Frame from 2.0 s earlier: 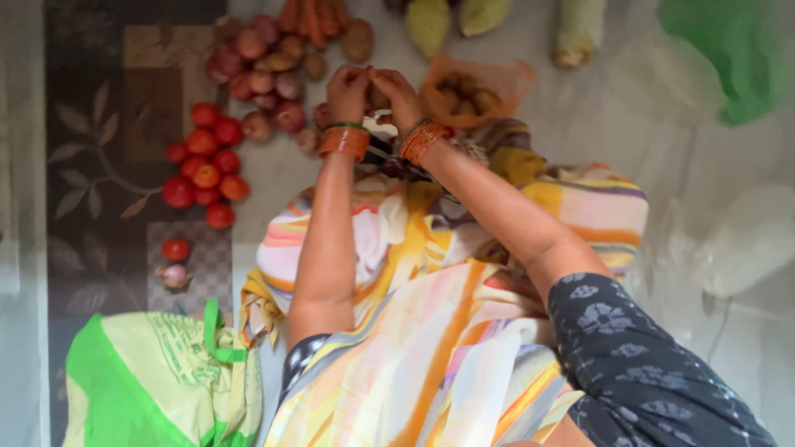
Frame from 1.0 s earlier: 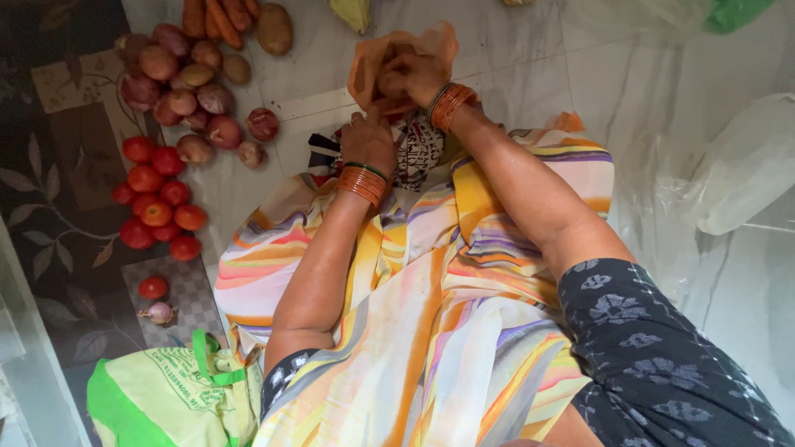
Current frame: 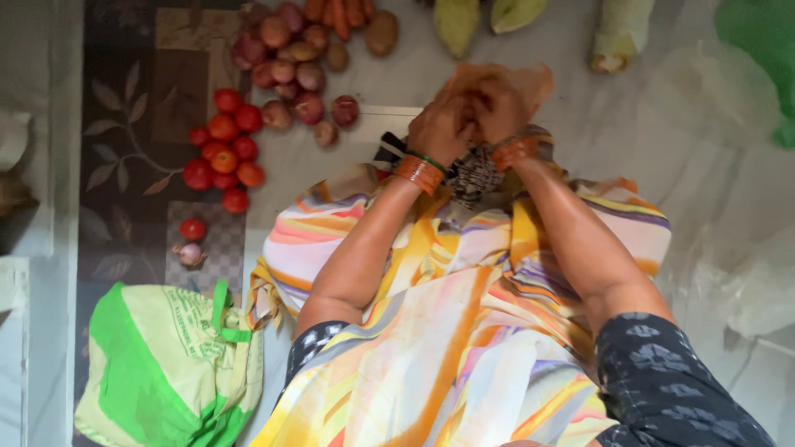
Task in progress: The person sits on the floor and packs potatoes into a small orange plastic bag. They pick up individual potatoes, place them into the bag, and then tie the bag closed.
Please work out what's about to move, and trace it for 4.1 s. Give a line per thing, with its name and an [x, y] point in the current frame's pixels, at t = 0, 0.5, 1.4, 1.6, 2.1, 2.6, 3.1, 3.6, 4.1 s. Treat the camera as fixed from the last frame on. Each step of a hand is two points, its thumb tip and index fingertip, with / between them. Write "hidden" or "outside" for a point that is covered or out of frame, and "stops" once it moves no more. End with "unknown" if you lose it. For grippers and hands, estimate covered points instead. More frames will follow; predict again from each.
small oval tan potato: [303, 52] [303, 52] [303, 52] [307, 41] [338, 38] [465, 69] [507, 63] hidden hidden
left hand: [469, 121]/[463, 105] [389, 52]/[389, 43] [293, 57]/[326, 49] [294, 59]/[321, 47] [324, 48]/[335, 41] [443, 69]/[455, 61] [471, 103]/[468, 81] [467, 94]/[464, 55] [464, 97]/[466, 91]
right hand: [473, 97]/[470, 86] [399, 59]/[393, 42] [292, 18]/[309, 29] [292, 13]/[309, 27] [336, 4]/[334, 11] [478, 83]/[479, 48] [499, 76]/[508, 57] [490, 98]/[491, 76] [501, 96]/[496, 72]

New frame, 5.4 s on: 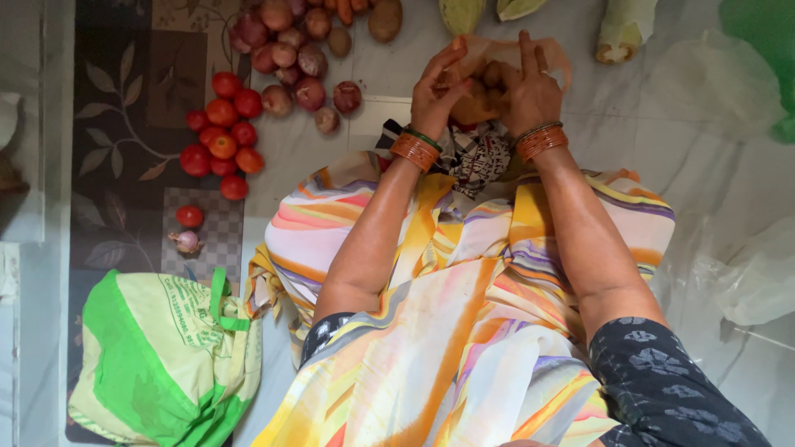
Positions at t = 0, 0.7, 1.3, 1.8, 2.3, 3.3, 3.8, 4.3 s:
small orange plastic bag: [494, 82] [456, 93] [462, 86] [462, 86] [462, 86] [484, 85] [492, 88] [490, 89]
small brown potato: [339, 41] [339, 41] [339, 41] [357, 51] [360, 38] hidden hidden hidden
left hand: [468, 84]/[463, 52] [392, 52]/[381, 35] [304, 55]/[319, 55] [314, 52]/[333, 50] [322, 44]/[355, 34] [484, 139]/[499, 124] [483, 117]/[473, 76] [486, 126]/[471, 58]
right hand: [502, 103]/[499, 66] [404, 111]/[396, 104] [331, 18]/[357, 37] [330, 32]/[347, 21] [357, 50]/[335, 24] [491, 83]/[488, 72] [497, 102]/[498, 70] [495, 103]/[501, 101]

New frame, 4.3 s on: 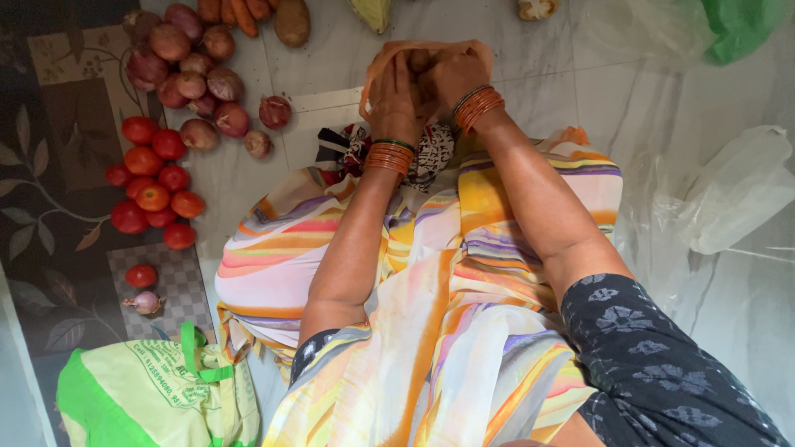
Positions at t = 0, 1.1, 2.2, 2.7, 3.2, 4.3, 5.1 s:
small orange plastic bag: [422, 77] [418, 69] [357, 105] [357, 105] [357, 105] [403, 93] [416, 81]
large brown potato: [292, 21] [292, 21] [265, 33] [289, 38] [281, 44] [401, 93] hidden
left hand: [429, 114]/[395, 51] [411, 95]/[403, 51] [262, 54]/[269, 48] [247, 53]/[269, 50] [241, 49]/[274, 34] [374, 93]/[365, 76] [393, 91]/[387, 80]
right hand: [433, 88]/[438, 84] [420, 82]/[425, 66] [274, 20]/outside [283, 10]/[283, 2] [298, 58]/[290, 23] [405, 108]/[398, 66] [417, 93]/[412, 67]

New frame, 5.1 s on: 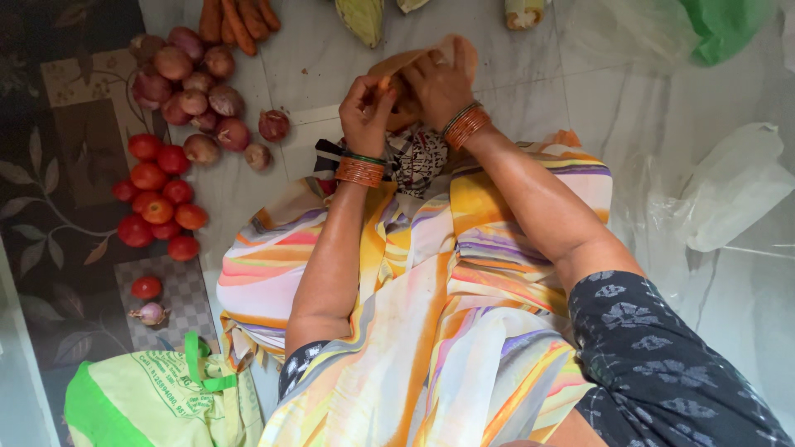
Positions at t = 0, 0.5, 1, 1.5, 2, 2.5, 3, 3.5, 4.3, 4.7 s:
small orange plastic bag: [412, 81] [405, 91] [417, 87] [416, 85] [410, 84] [412, 83] [410, 75] [416, 91] [412, 93] [423, 94]
left hand: [391, 92]/[385, 82] [383, 86]/[369, 55] [376, 81]/[366, 65] [379, 81]/[359, 41] [371, 75]/[354, 35] [376, 75]/[359, 40] [366, 72]/[383, 65] [363, 76]/[378, 71] [362, 80]/[373, 71] [373, 80]/[382, 68]
right hand: [415, 93]/[409, 69] [437, 92]/[436, 65] [480, 107]/[456, 86] [477, 44]/[470, 38] [472, 31]/[465, 25] [475, 35]/[468, 28] [391, 112]/[378, 101] [419, 99]/[419, 91] [463, 115]/[466, 105] [661, 369]/[700, 381]

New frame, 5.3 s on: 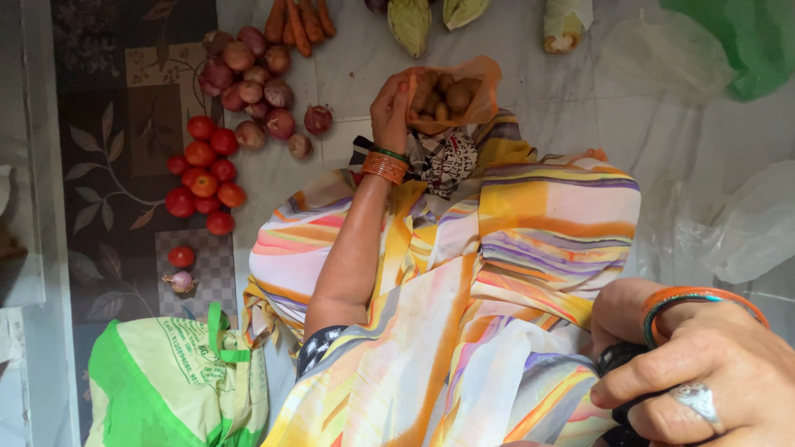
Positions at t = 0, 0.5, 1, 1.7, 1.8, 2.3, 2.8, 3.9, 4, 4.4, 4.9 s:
small orange plastic bag: [451, 96] [452, 98] [448, 92] [432, 99] [435, 101] [436, 101] [434, 95] [434, 102] [435, 102] [430, 109] [432, 103]
left hand: [403, 82]/[416, 76] [404, 82]/[418, 75] [411, 84]/[408, 69] [415, 90]/[409, 81] [425, 96]/[423, 77] [437, 110]/[441, 97] [431, 99]/[417, 97] [430, 109]/[428, 106] [427, 102]/[432, 102] [425, 101]/[428, 98] [381, 88]/[381, 93]
right hand: [655, 383]/[697, 384] [643, 380]/[716, 392] [513, 76]/[507, 53] [468, 78]/[453, 65] [462, 82]/[446, 64] [443, 99]/[439, 93] [436, 90]/[430, 102] [446, 107]/[441, 102] [446, 104]/[444, 96] [437, 112]/[439, 107] [478, 113]/[479, 106]

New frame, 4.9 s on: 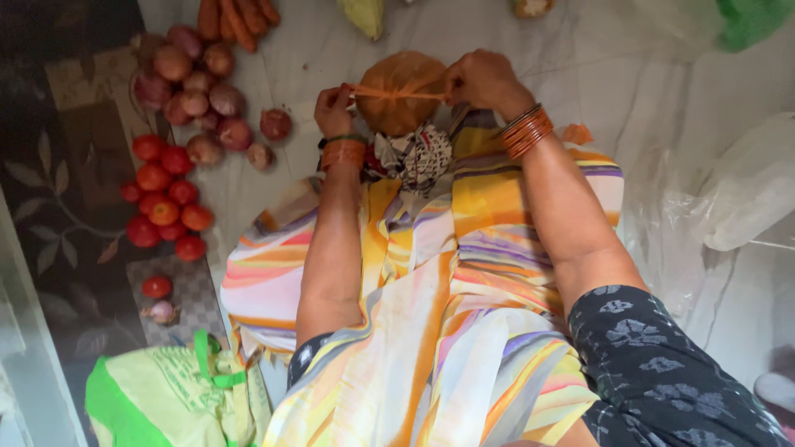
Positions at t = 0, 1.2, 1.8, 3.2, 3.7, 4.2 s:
left hand: [345, 81]/[346, 86] [369, 80]/[370, 84] [367, 83]/[365, 86] [399, 122]/[398, 113] [401, 96]/[400, 74] [398, 97]/[399, 86]
right hand: [451, 100]/[451, 92] [416, 101]/[413, 104] [418, 92]/[415, 91] [415, 102]/[414, 96] [420, 97]/[414, 93] [412, 98]/[412, 85]

